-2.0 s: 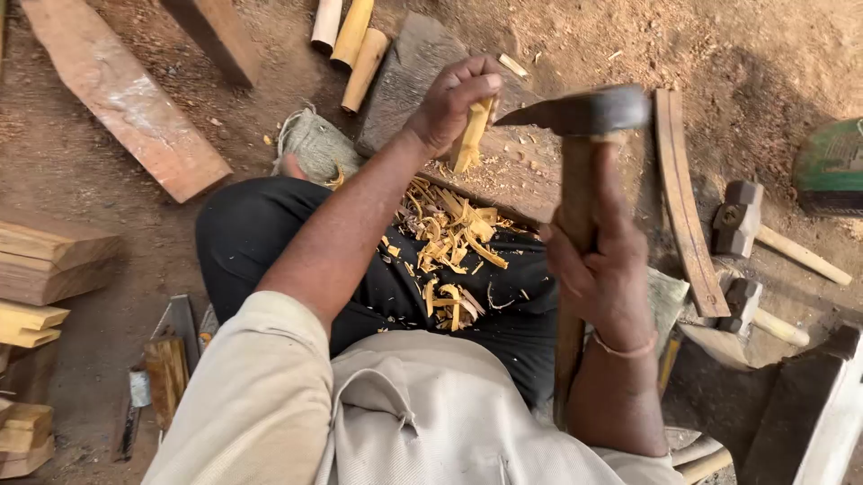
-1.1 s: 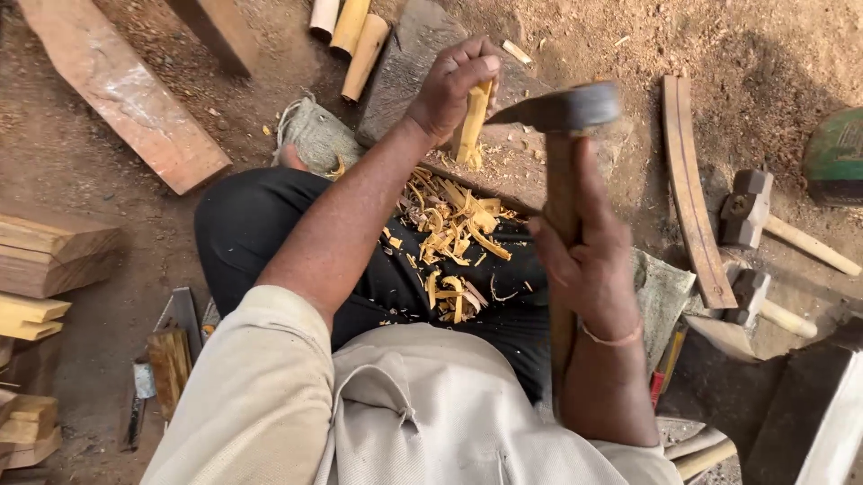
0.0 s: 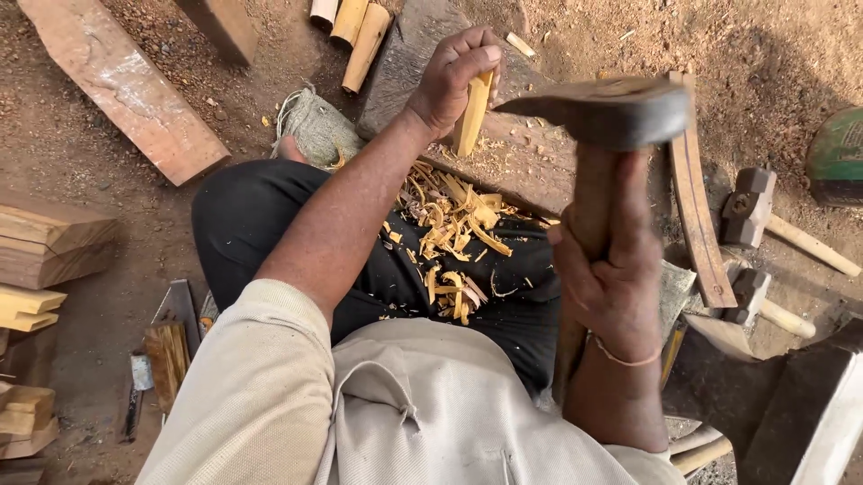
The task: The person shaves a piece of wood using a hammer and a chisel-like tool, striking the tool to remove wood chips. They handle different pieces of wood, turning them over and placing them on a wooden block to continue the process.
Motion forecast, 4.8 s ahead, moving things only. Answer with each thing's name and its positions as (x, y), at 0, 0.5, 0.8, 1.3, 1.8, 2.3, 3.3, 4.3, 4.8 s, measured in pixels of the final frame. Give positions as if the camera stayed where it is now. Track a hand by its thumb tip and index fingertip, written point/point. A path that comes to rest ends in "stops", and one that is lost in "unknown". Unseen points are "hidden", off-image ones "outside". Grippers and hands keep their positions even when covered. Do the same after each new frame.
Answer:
adze with steel head and long wooden handle: (595, 199) (548, 197) (525, 210) (569, 184) (548, 183) (522, 201) (524, 207) (548, 195) (597, 170)
right hand: (563, 228)/(637, 151) (532, 228)/(570, 155) (512, 234)/(538, 161) (568, 213)/(646, 132) (530, 210)/(574, 124) (531, 217)/(561, 144) (510, 229)/(532, 158) (528, 223)/(564, 149) (560, 213)/(618, 121)

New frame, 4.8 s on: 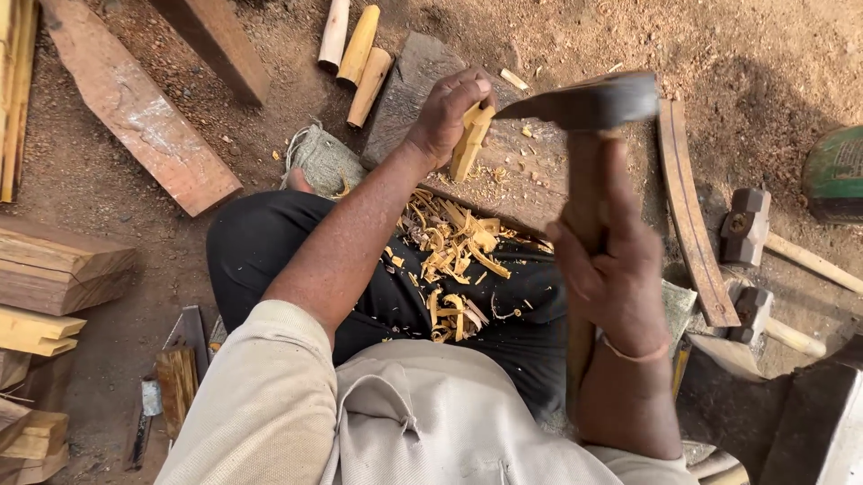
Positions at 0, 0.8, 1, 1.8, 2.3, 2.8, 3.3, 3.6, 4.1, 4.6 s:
adze with steel head and long wooden handle: (584, 195) (525, 212) (598, 212) (507, 231) (511, 220) (511, 233) (517, 217) (519, 223) (556, 191) (564, 208)
short yellow wooden peg: (471, 141) (465, 139) (464, 142) (464, 137) (462, 132) (461, 125) (470, 117) (466, 134) (460, 140) (472, 149)
left hand: (486, 88)/(486, 103) (479, 88)/(481, 103) (479, 87)/(480, 102) (475, 81)/(480, 98) (470, 71)/(478, 91) (466, 57)/(477, 77) (475, 49)/(486, 75) (481, 82)/(484, 92) (479, 97)/(479, 105) (480, 101)/(485, 106)
right hand: (553, 236)/(599, 152) (524, 233)/(557, 155) (561, 243)/(627, 160) (515, 243)/(540, 170) (503, 247)/(519, 177) (504, 251)/(528, 185) (503, 245)/(538, 174) (505, 259)/(530, 191) (540, 230)/(590, 149) (536, 235)/(578, 156)

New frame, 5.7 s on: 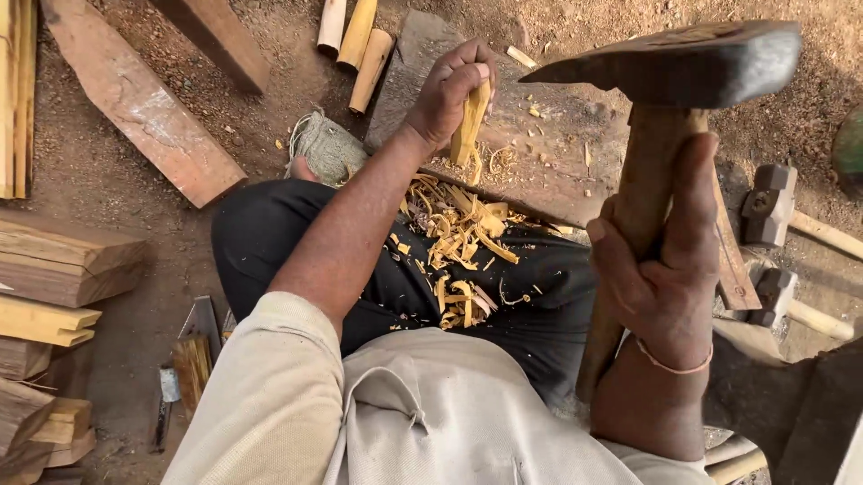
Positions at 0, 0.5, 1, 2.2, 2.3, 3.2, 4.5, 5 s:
adze with steel head and long wooden handle: (646, 189) (671, 199) (625, 199) (521, 200) (553, 184) (525, 209) (517, 246) (517, 246)
short yellow wooden peg: (471, 123) (471, 126) (465, 128) (467, 118) (457, 118) (456, 116) (415, 100) (400, 98)
left hand: (484, 74)/(486, 82) (483, 78)/(486, 85) (481, 81)/(478, 93) (477, 67)/(476, 80) (476, 64)/(476, 76) (462, 60)/(464, 73) (406, 57)/(416, 67) (384, 47)/(397, 60)
right hand: (601, 229)/(710, 140) (607, 237)/(722, 161) (580, 234)/(655, 154) (517, 233)/(525, 156) (531, 221)/(562, 143) (510, 235)/(534, 164) unknown

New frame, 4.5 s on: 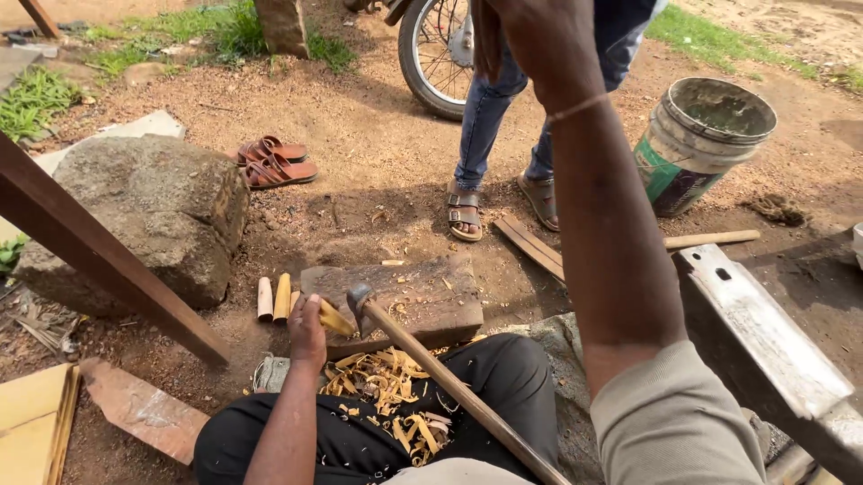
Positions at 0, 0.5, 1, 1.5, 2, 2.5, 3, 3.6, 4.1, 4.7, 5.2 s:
adze with steel head and long wooden handle: (434, 369) (434, 369) (434, 369) (434, 369) (410, 359) (426, 372) (425, 369) (425, 360) (430, 352) (430, 350) (440, 369)
short yellow wooden peg: (332, 318) (322, 322) (324, 323) (316, 322) (318, 336) (318, 361) (329, 342) (336, 325) (336, 304) (331, 302) (337, 312)
left hand: (315, 297)/(325, 300) (299, 299)/(312, 302) (299, 300)/(313, 303) (289, 302)/(306, 303) (289, 317)/(312, 321) (256, 351)/(295, 344) (267, 328)/(307, 321) (294, 292)/(328, 300) (305, 275)/(333, 281) (316, 274)/(315, 278) (320, 280)/(320, 287)

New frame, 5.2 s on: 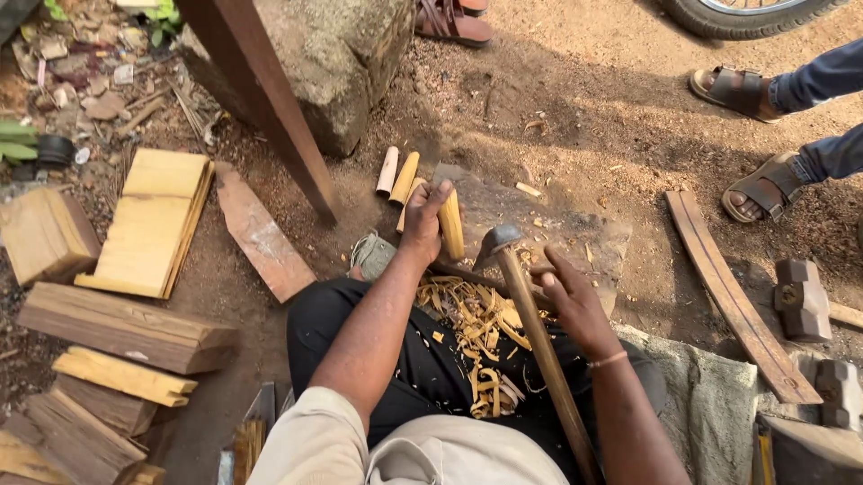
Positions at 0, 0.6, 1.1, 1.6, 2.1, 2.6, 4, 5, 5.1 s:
adze with steel head and long wooden handle: (533, 326) (524, 306) (529, 302) (547, 325) (547, 325) (547, 325) (528, 313) (551, 281) (573, 267)
short yellow wooden peg: (450, 224) (448, 223) (449, 223) (448, 227) (451, 228) (445, 227) (445, 235) (484, 227) (483, 227)
left hand: (447, 185)/(442, 190) (445, 189)/(441, 188) (438, 191)/(456, 202) (437, 195)/(453, 207) (440, 198)/(455, 210) (436, 198)/(449, 209) (436, 195)/(449, 204) (479, 194)/(495, 205) (484, 198)/(494, 207)
right hand: (546, 278)/(548, 247) (530, 343)/(544, 297) (530, 337)/(544, 292) (539, 337)/(589, 296) (575, 330)/(646, 288) (655, 307)/(767, 267) (516, 373)/(513, 305) (545, 321)/(552, 258) (560, 312)/(580, 243)

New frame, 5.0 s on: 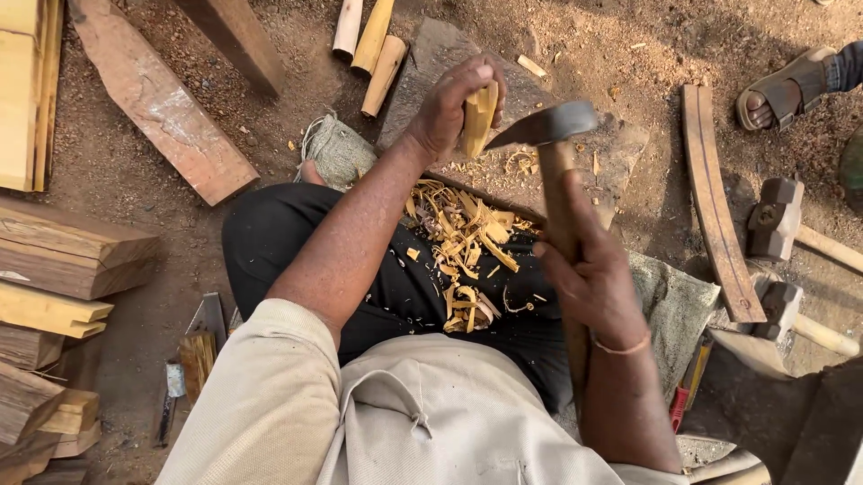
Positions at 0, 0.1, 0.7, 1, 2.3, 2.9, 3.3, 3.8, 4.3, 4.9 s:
adze with steel head and long wooden handle: (560, 205) (607, 200) (636, 208) (585, 190) (521, 212) (541, 198) (524, 221) (561, 188) (531, 193) (546, 190)
short yellow wooden peg: (479, 119) (477, 118) (476, 122) (476, 121) (468, 121) (464, 108) (462, 111) (468, 131) stops
left hand: (481, 70)/(496, 88) (486, 78)/(495, 91) (484, 84)/(494, 97) (485, 80)/(493, 95) (467, 63)/(480, 78) (461, 57)/(474, 74) (451, 40)/(479, 73) (476, 81)/(487, 100) (473, 78)/(484, 97) (473, 74)/(484, 92)
right hand: (538, 247)/(569, 178) (569, 248)/(633, 174) (578, 250)/(668, 173) (559, 233)/(606, 152) (510, 244)/(529, 174) (528, 231)/(557, 148) (512, 248)/(535, 181) (544, 225)/(583, 147) (539, 230)/(561, 155) (527, 235)/(552, 157)

